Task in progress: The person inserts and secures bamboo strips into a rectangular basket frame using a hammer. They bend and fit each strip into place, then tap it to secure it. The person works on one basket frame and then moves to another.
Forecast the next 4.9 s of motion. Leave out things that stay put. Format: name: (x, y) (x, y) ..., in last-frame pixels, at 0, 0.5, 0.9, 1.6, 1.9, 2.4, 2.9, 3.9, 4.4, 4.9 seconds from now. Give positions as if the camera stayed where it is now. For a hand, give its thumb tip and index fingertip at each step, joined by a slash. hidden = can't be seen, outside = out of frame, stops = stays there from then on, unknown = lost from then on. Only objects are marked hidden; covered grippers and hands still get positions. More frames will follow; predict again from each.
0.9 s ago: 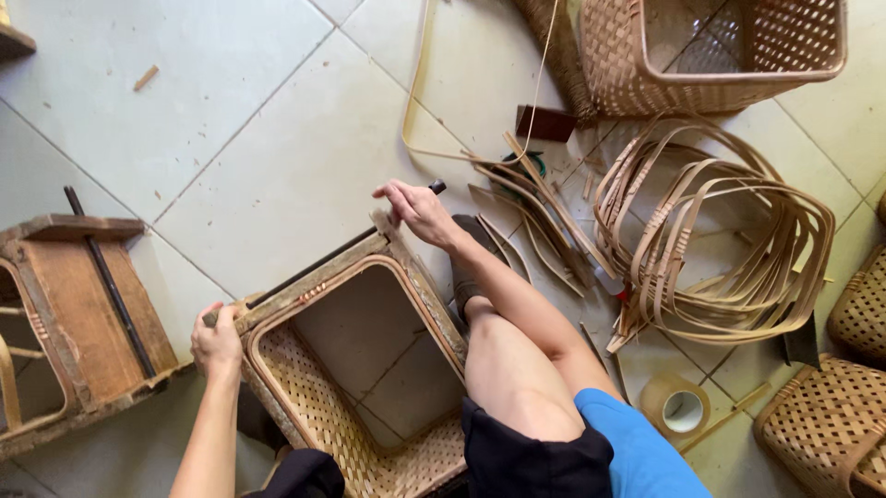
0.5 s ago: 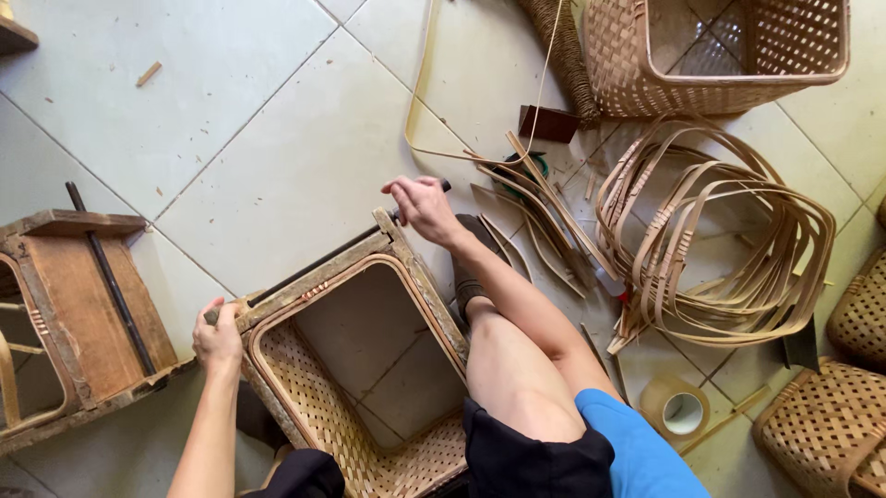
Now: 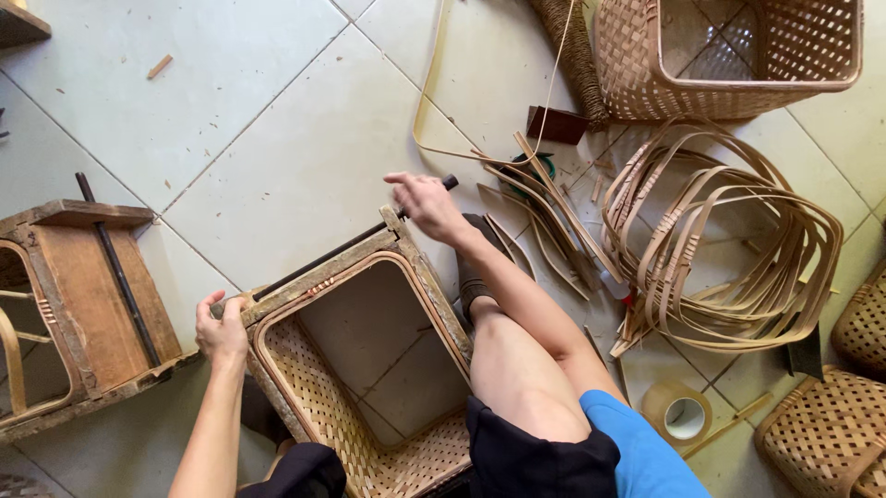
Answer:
wooden clamp frame holding a woven basket: (367, 368) (372, 362) (382, 363) (390, 363) (390, 364) (396, 363) (394, 356) (304, 164) (305, 174) (297, 183)
small dark metal T-handle tool: hidden hidden (306, 242) (333, 231) (334, 230) (311, 229) (446, 251) (482, 224) hidden hidden
left hand: (239, 300)/(222, 295) (244, 298)/(241, 288) (248, 290)/(249, 280) (252, 283)/(253, 276) (255, 283)/(254, 276) (256, 278)/(253, 273) (333, 372)/(307, 349) (299, 316)/(286, 310) (296, 329)/(285, 325) (294, 339)/(278, 331)
right hand: (393, 190)/(388, 181) (417, 168)/(405, 167) (324, 237)/(292, 234) (332, 238)/(294, 242) (329, 239)/(294, 239) (337, 230)/(300, 221) (435, 280)/(442, 205) (480, 229)/(467, 213) (437, 270)/(435, 256) (457, 264)/(450, 247)

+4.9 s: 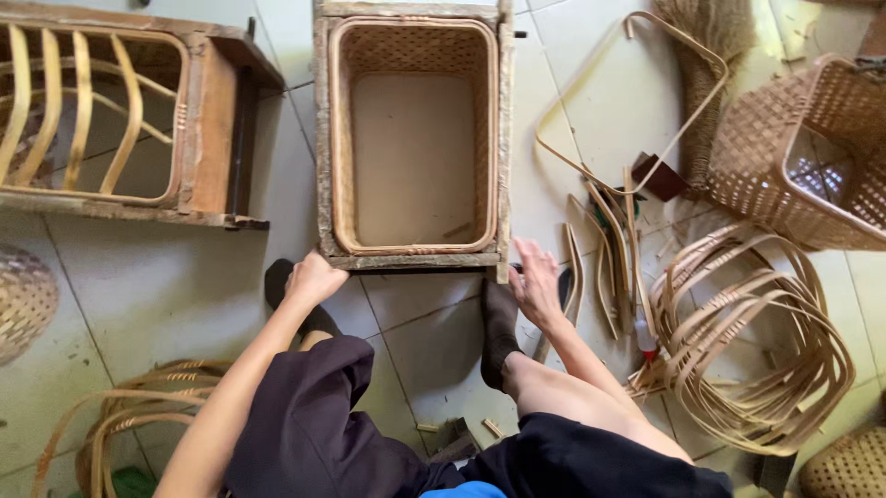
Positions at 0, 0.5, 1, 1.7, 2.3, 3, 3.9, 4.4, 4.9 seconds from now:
wooden clamp frame holding a woven basket: (414, 138) (403, 144) (389, 150) (385, 150) (377, 142) (401, 131) (416, 144) (373, 172) (402, 164)
small dark metal T-handle tool: hidden hidden hidden hidden hidden (554, 275) (571, 274) (571, 287) (571, 287)
left hand: (342, 271)/(327, 258) (337, 279)/(322, 269) (327, 286)/(310, 275) (326, 287)/(306, 275) (319, 279)/(300, 270) (334, 267)/(316, 261) (352, 285)/(341, 261) (330, 315)/(316, 281) (337, 250)/(342, 241)
right hand: (513, 272)/(514, 256) (510, 271)/(506, 255) (501, 270)/(496, 257) (500, 274)/(494, 262) (501, 271)/(494, 257) (545, 280)/(544, 256) (500, 277)/(516, 242) (549, 346)/(563, 335) (579, 366)/(578, 346)

